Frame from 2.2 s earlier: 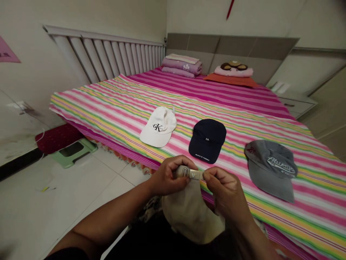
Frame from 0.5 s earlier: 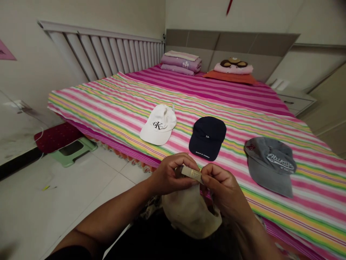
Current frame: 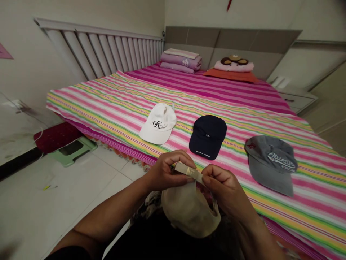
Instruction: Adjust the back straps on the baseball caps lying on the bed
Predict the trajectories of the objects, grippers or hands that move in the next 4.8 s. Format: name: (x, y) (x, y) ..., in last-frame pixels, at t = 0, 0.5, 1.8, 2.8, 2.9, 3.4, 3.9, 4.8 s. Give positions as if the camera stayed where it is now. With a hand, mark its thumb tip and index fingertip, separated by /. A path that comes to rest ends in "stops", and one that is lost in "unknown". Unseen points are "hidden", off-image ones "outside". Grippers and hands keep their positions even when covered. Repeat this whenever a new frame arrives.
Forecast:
beige baseball cap: (189, 205) (190, 206) (192, 205) (189, 207) (190, 208) (198, 202) (198, 178) (208, 180)
left hand: (195, 181)/(195, 171) (195, 186)/(198, 171) (185, 171)/(181, 170) (186, 181)/(183, 182) (187, 176)/(183, 178) (201, 167)/(196, 169) (191, 139)/(196, 142) (189, 165)/(191, 163)
right hand: (201, 175)/(202, 182) (200, 176)/(201, 181) (200, 185)/(199, 180) (208, 183)/(210, 193) (212, 180)/(213, 190) (222, 168)/(218, 174) (221, 181)/(212, 180) (245, 175)/(225, 173)

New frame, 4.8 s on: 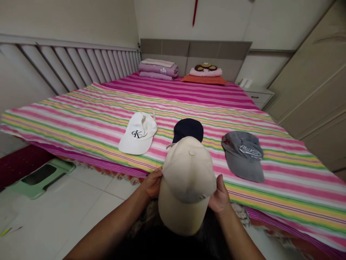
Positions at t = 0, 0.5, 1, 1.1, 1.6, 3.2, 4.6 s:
beige baseball cap: (187, 184) (191, 183) (196, 191) (187, 186) (182, 181) (218, 143) (217, 148)
gray cap with script lettering: (243, 155) (243, 155) (243, 155) (243, 155) (247, 152) (256, 156) (258, 154)
left hand: (167, 172)/(170, 170) (163, 163)/(169, 164) (170, 159)/(180, 163) (167, 159)/(174, 161) (169, 154)/(170, 155) (186, 155)/(194, 164) (184, 154)/(184, 158)
right hand: (218, 173)/(202, 173) (226, 164)/(211, 164) (223, 166)/(211, 168) (222, 168)/(215, 171) (254, 168)/(253, 169) (230, 148)/(226, 148) (243, 143)/(240, 138)

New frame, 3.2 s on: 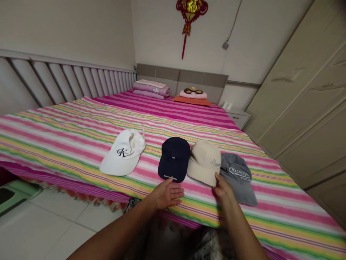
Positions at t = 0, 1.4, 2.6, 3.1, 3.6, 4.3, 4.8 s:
beige baseball cap: (205, 162) (204, 168) (192, 172) (174, 175) stops
white CK logo cap: (124, 152) (124, 152) (124, 152) (122, 153) (123, 152) (109, 150) (126, 141)
gray cap with script lettering: (238, 176) (240, 174) (231, 180) stops
left hand: (173, 176)/(180, 186) (171, 175)/(171, 179) (155, 176)/(156, 178) (118, 174)/(116, 174) (118, 168)/(117, 167) (101, 167)/(97, 170) (117, 177)/(117, 168)
right hand: (215, 168)/(212, 168) (227, 163)/(223, 158) (190, 186)/(188, 195) (176, 206)/(177, 214) (173, 209)/(173, 218) (172, 211)/(173, 219) (162, 193)/(159, 195)

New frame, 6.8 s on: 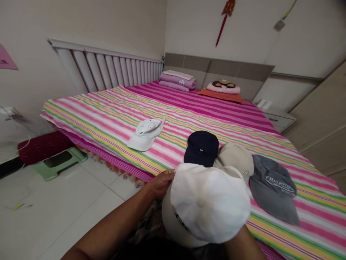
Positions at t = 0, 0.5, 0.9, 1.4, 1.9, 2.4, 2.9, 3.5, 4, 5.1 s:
white CK logo cap: (205, 204) (196, 208) (192, 218) (187, 222) (184, 220) (181, 221) (181, 222) (181, 220) stops
left hand: (181, 176)/(187, 177) (163, 178)/(167, 180) (173, 180)/(177, 178) (185, 178)/(184, 176) (186, 178)/(187, 178) (185, 178)/(185, 178) (186, 181)/(188, 176) (186, 190)/(187, 177) (187, 190)/(191, 178) (186, 187)/(187, 176)

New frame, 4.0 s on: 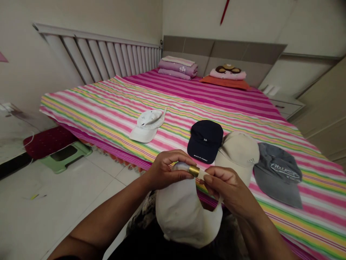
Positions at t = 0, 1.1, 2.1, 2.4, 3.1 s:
white CK logo cap: (187, 207) (187, 206) (184, 212) (182, 208) (177, 211)
left hand: (193, 179)/(197, 167) (192, 176)/(193, 165) (196, 185)/(193, 175) (189, 180)/(188, 169) (181, 183)/(185, 172)
right hand: (202, 174)/(204, 187) (204, 173)/(207, 183) (198, 176)/(204, 186) (200, 175)/(201, 183) (194, 179)/(197, 187)

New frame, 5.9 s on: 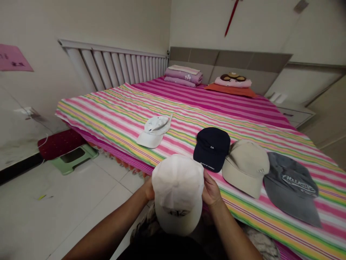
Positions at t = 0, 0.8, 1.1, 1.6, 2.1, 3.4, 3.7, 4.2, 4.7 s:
white CK logo cap: (178, 193) (171, 186) (175, 162) (183, 132) (181, 129) (183, 134) stops
pale blue-white stitched cap: (155, 131) (155, 131) (155, 131) (155, 131) (155, 131) (155, 131) (154, 131) (159, 147) (189, 184)
right hand: (201, 169)/(194, 169) (191, 209)/(182, 203) (187, 189)/(182, 183) (186, 147)/(184, 146) (184, 145)/(181, 146) (181, 169)/(181, 170) (182, 183)/(183, 185) (186, 176)/(181, 165) (208, 178)/(204, 166)

